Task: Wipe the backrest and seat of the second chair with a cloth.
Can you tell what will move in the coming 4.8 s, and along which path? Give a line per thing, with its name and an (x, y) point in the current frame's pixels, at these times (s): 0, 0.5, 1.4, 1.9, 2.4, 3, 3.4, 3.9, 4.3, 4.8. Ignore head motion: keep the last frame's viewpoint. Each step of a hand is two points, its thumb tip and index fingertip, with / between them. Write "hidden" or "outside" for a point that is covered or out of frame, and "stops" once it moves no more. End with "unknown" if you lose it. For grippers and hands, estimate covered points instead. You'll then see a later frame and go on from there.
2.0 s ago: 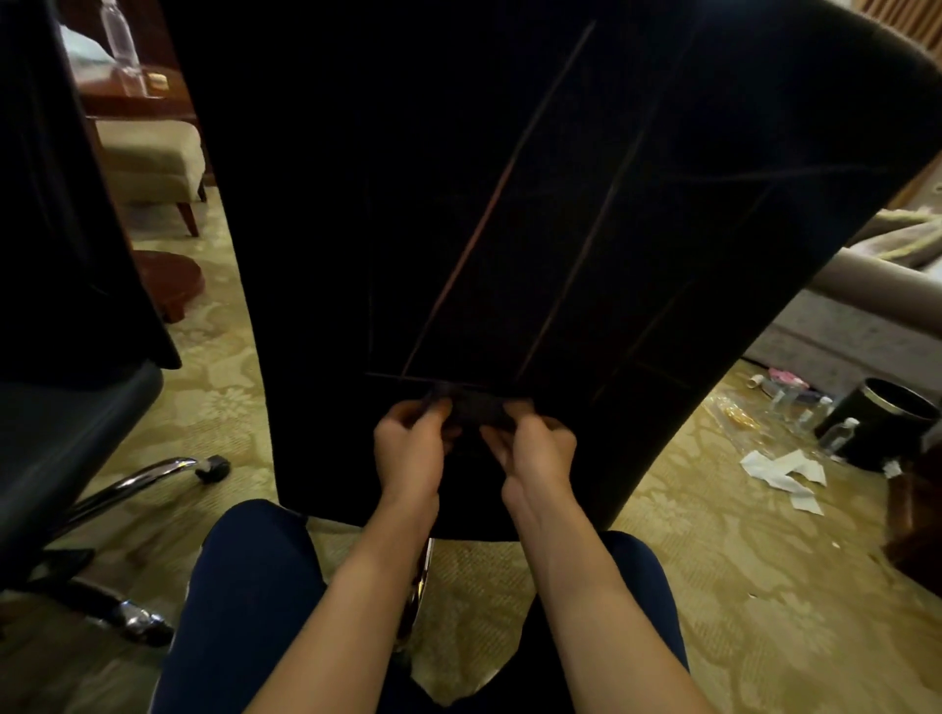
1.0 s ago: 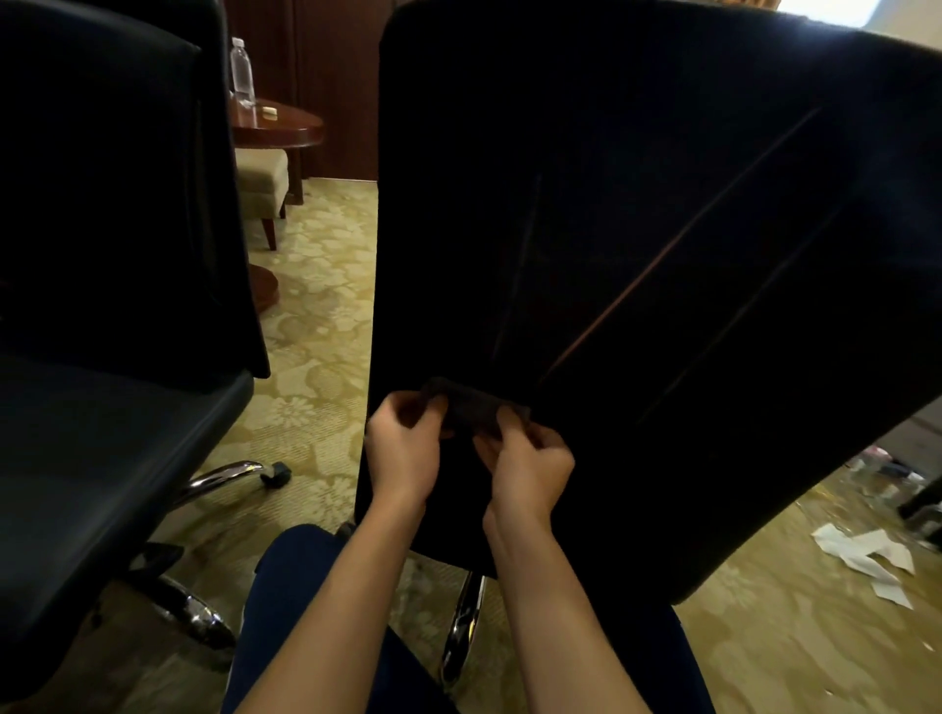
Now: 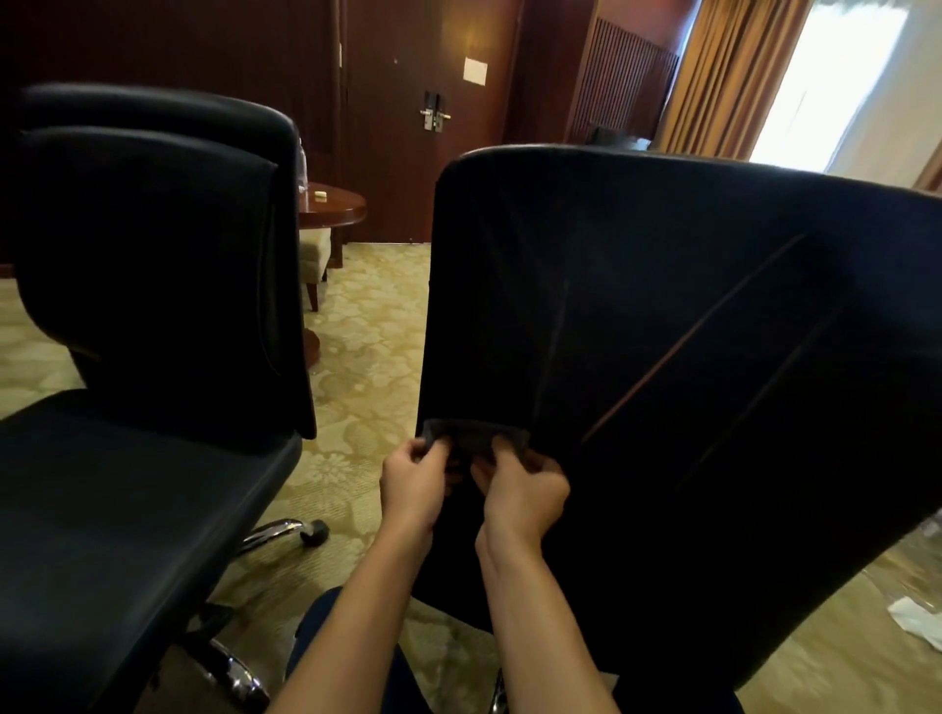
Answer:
dark gray cloth: (471, 439) (504, 257) (521, 204) (512, 314) (527, 324) (559, 309) (566, 314) (549, 424) (603, 294) (561, 452)
left hand: (449, 433)/(452, 444) (463, 230)/(448, 242) (491, 254)/(481, 183) (475, 335)/(483, 293) (490, 337)/(495, 301) (522, 320)/(528, 282) (525, 325)/(532, 284) (514, 436)/(522, 409) (564, 295)/(568, 263) (528, 459)/(533, 434)
right hand: (498, 435)/(508, 440) (550, 224)/(575, 221) (550, 237)/(557, 206) (537, 319)/(534, 302) (554, 332)/(553, 312) (588, 321)/(592, 299) (602, 323)/(605, 297) (568, 442)/(572, 424) (639, 298)/(650, 276) (584, 462)/(592, 442)

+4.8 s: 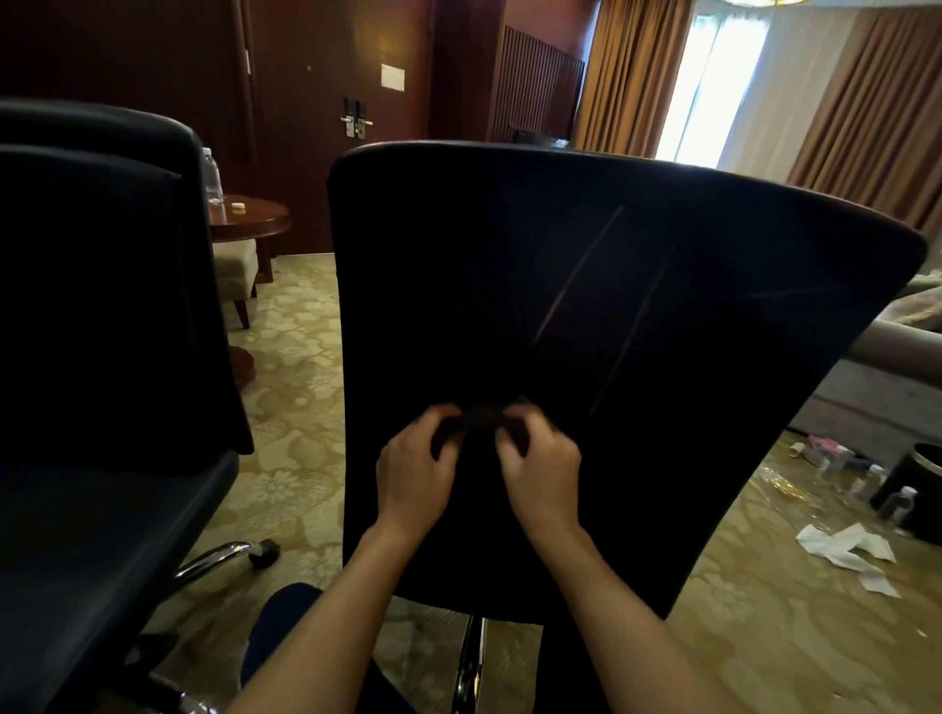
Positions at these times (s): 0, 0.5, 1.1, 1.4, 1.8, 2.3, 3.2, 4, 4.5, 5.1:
dark gray cloth: (481, 423) (515, 363) (563, 209) (521, 395) (615, 191) (520, 457) (581, 433) (629, 337) (664, 316) (644, 332)
left hand: (453, 433)/(455, 410) (486, 381)/(485, 357) (532, 229)/(534, 191) (496, 407)/(497, 376) (585, 200)/(588, 154) (497, 483)/(493, 449) (554, 464)/(553, 427) (612, 350)/(600, 321) (650, 326)/(641, 292) (628, 336)/(621, 314)
right hand: (502, 429)/(508, 410) (535, 374)/(542, 354) (579, 225)/(596, 200) (538, 403)/(548, 386) (635, 198)/(654, 178) (530, 465)/(544, 447) (593, 439)/(603, 422) (648, 339)/(659, 325) (678, 316)/(697, 298) (672, 335)/(684, 319)

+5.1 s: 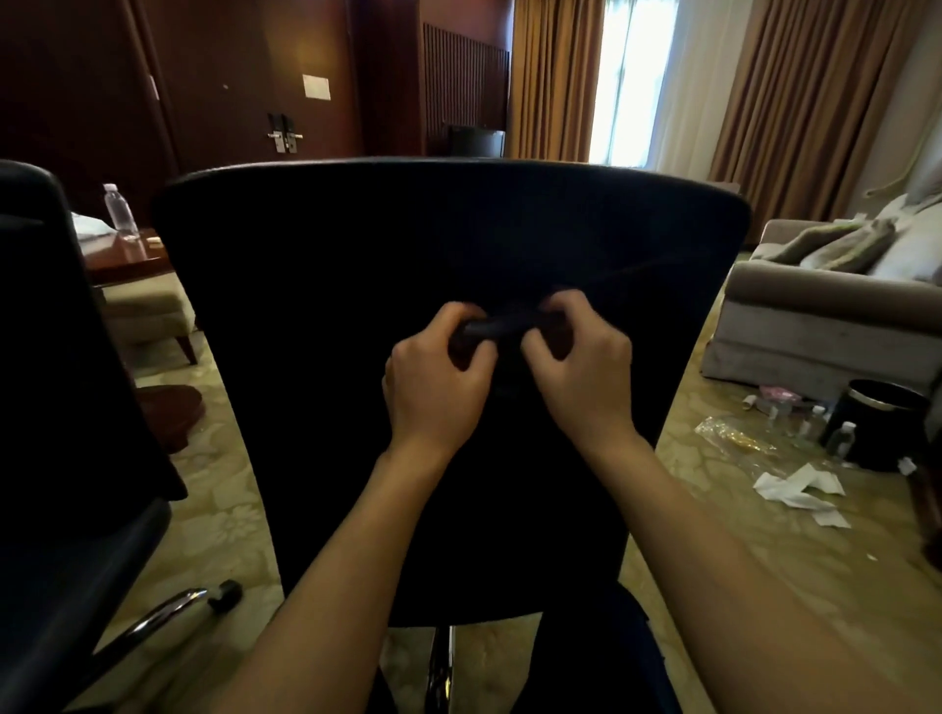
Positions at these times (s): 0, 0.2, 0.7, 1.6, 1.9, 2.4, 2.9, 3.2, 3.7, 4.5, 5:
dark gray cloth: (503, 327) (493, 417) (530, 339) (593, 274) (565, 385) (615, 335) (723, 199) (666, 332) (632, 420) (570, 477) (487, 540)
left hand: (488, 333)/(479, 311) (477, 432)/(466, 410) (510, 352)/(502, 331) (576, 294)/(564, 269) (551, 396)/(541, 375) (603, 349)/(596, 321) (703, 225)/(702, 185) (652, 348)/(648, 319) (619, 429)/(615, 406) (555, 490)/(551, 469) (470, 560)/(468, 538)
right hand: (531, 326)/(539, 308) (506, 423)/(518, 408) (554, 335)/(563, 319) (616, 280)/(620, 262) (585, 381)/(590, 369) (623, 339)/(640, 327) (744, 191)/(755, 172) (680, 333)/(688, 320) (650, 412)/(659, 397) (581, 473)/(591, 461) (503, 541)/(509, 523)

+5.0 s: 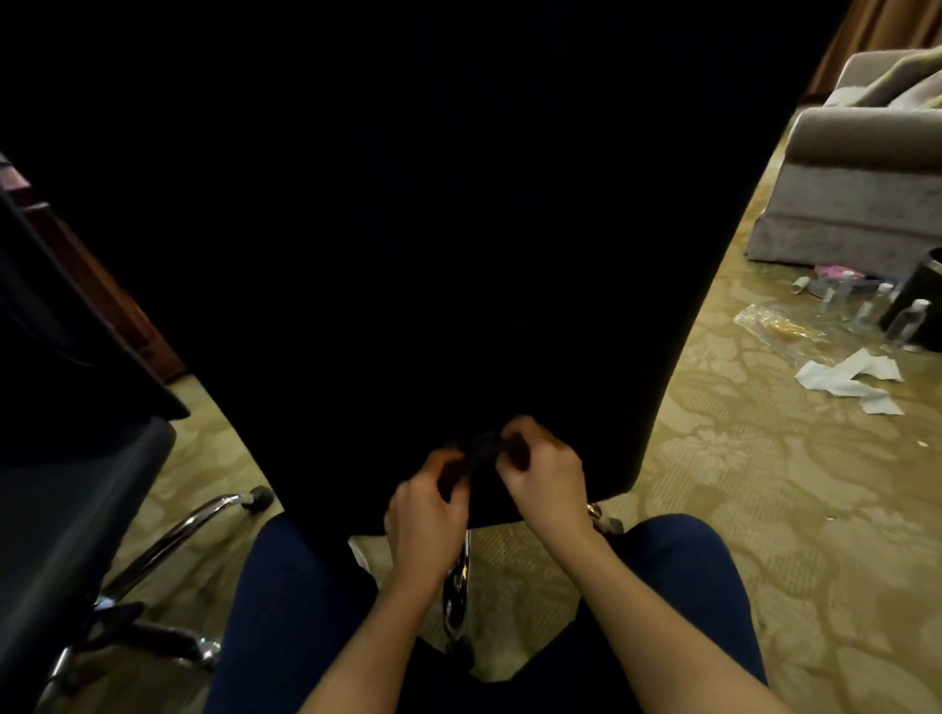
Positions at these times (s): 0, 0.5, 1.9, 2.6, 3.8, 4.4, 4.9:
dark gray cloth: (480, 452) (413, 374) (340, 531) (533, 507) (553, 554) (418, 573) (374, 568)
black office chair with chalk marks: (434, 243) (434, 243) (434, 243) (465, 313) (463, 314) (406, 386) (370, 389)
left hand: (461, 474)/(459, 451) (384, 398)/(379, 371) (315, 523)/(321, 515) (520, 510)/(514, 497) (545, 541)/(546, 533) (398, 569)/(394, 564) (370, 569)/(351, 559)
right hand: (498, 453)/(505, 433) (439, 375)/(449, 355) (363, 531)/(362, 526) (558, 496)/(553, 494) (565, 520)/(552, 535) (438, 548)/(429, 542) (398, 541)/(391, 530)

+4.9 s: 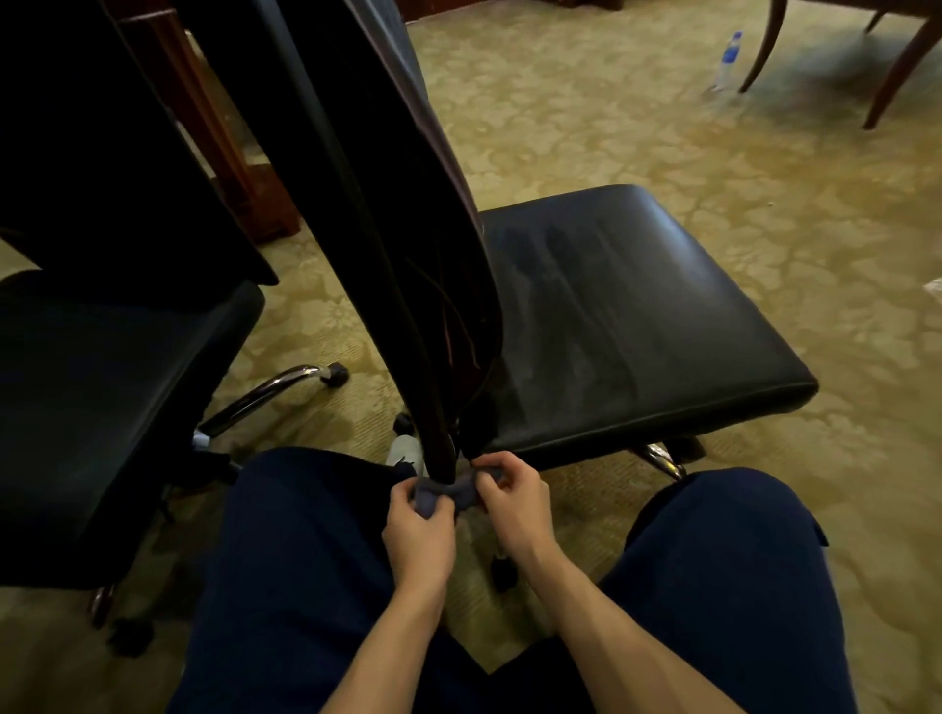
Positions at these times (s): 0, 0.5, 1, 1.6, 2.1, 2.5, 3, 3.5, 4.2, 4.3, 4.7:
dark gray cloth: (447, 493) (438, 491) (441, 474) (425, 447) (423, 434) (423, 441) (428, 427) (448, 414) (422, 361) (425, 361) (422, 324)
black office chair with chalk marks: (493, 309) (481, 290) stops
left hand: (443, 493)/(425, 478) (418, 497)/(416, 486) (417, 475)/(420, 462) (410, 461)/(409, 451) (399, 453)/(401, 440) (403, 455)/(408, 444) (402, 441)/(408, 421) (427, 441)/(437, 427) (382, 385)/(393, 369) (377, 371)/(388, 353) (378, 327)/(394, 309)
right hand: (477, 473)/(471, 459) (463, 481)/(461, 457) (465, 459)/(465, 447) (447, 437)/(446, 426) (446, 425)/(446, 414) (446, 432)/(447, 424) (453, 417)/(468, 398) (480, 396)/(491, 388) (461, 343)/(468, 327) (464, 352)/(474, 338) (478, 300)/(483, 285)

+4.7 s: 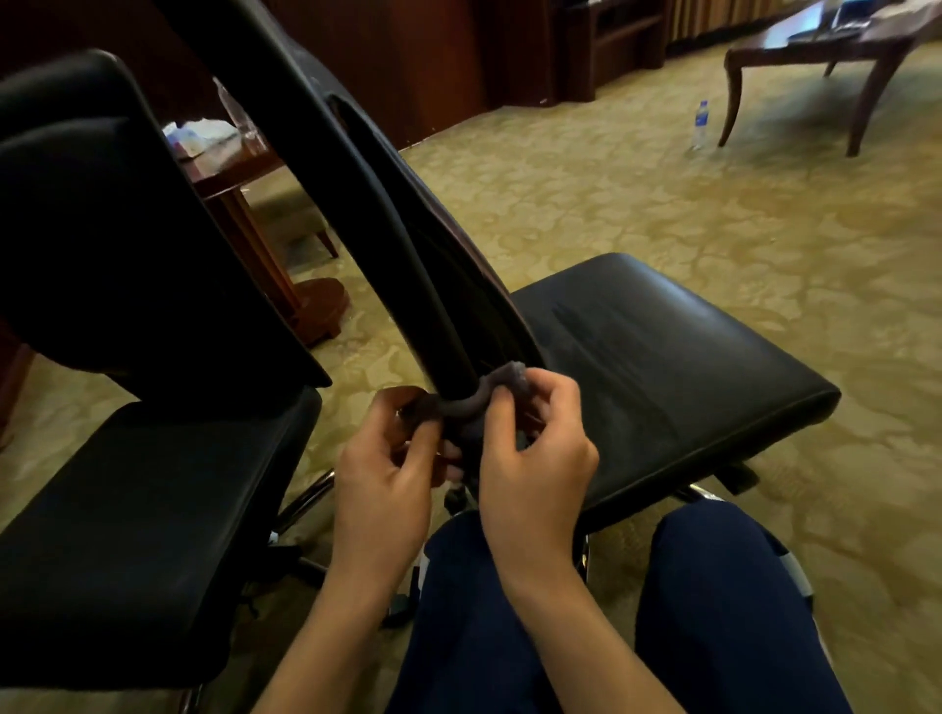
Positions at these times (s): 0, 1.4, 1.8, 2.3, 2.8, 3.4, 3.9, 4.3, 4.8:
dark gray cloth: (465, 409) (358, 181) (274, 103) (206, 128) (195, 152) (332, 331) (253, 241) (307, 317) (287, 278)
left hand: (432, 415)/(444, 400) (314, 215)/(326, 202) (225, 146)/(245, 121) (184, 165)/(204, 150) (177, 196)/(201, 180) (307, 350)/(316, 340) (225, 254)/(233, 237) (286, 328)/(300, 318) (265, 299)/(275, 297)
right hand: (504, 386)/(506, 374) (406, 121)/(412, 101) (318, 26)/outside (240, 75)/(247, 58) (192, 131)/(190, 107) (338, 325)/(343, 302) (283, 236)/(283, 217) (334, 308)/(333, 287) (319, 270)/(321, 251)

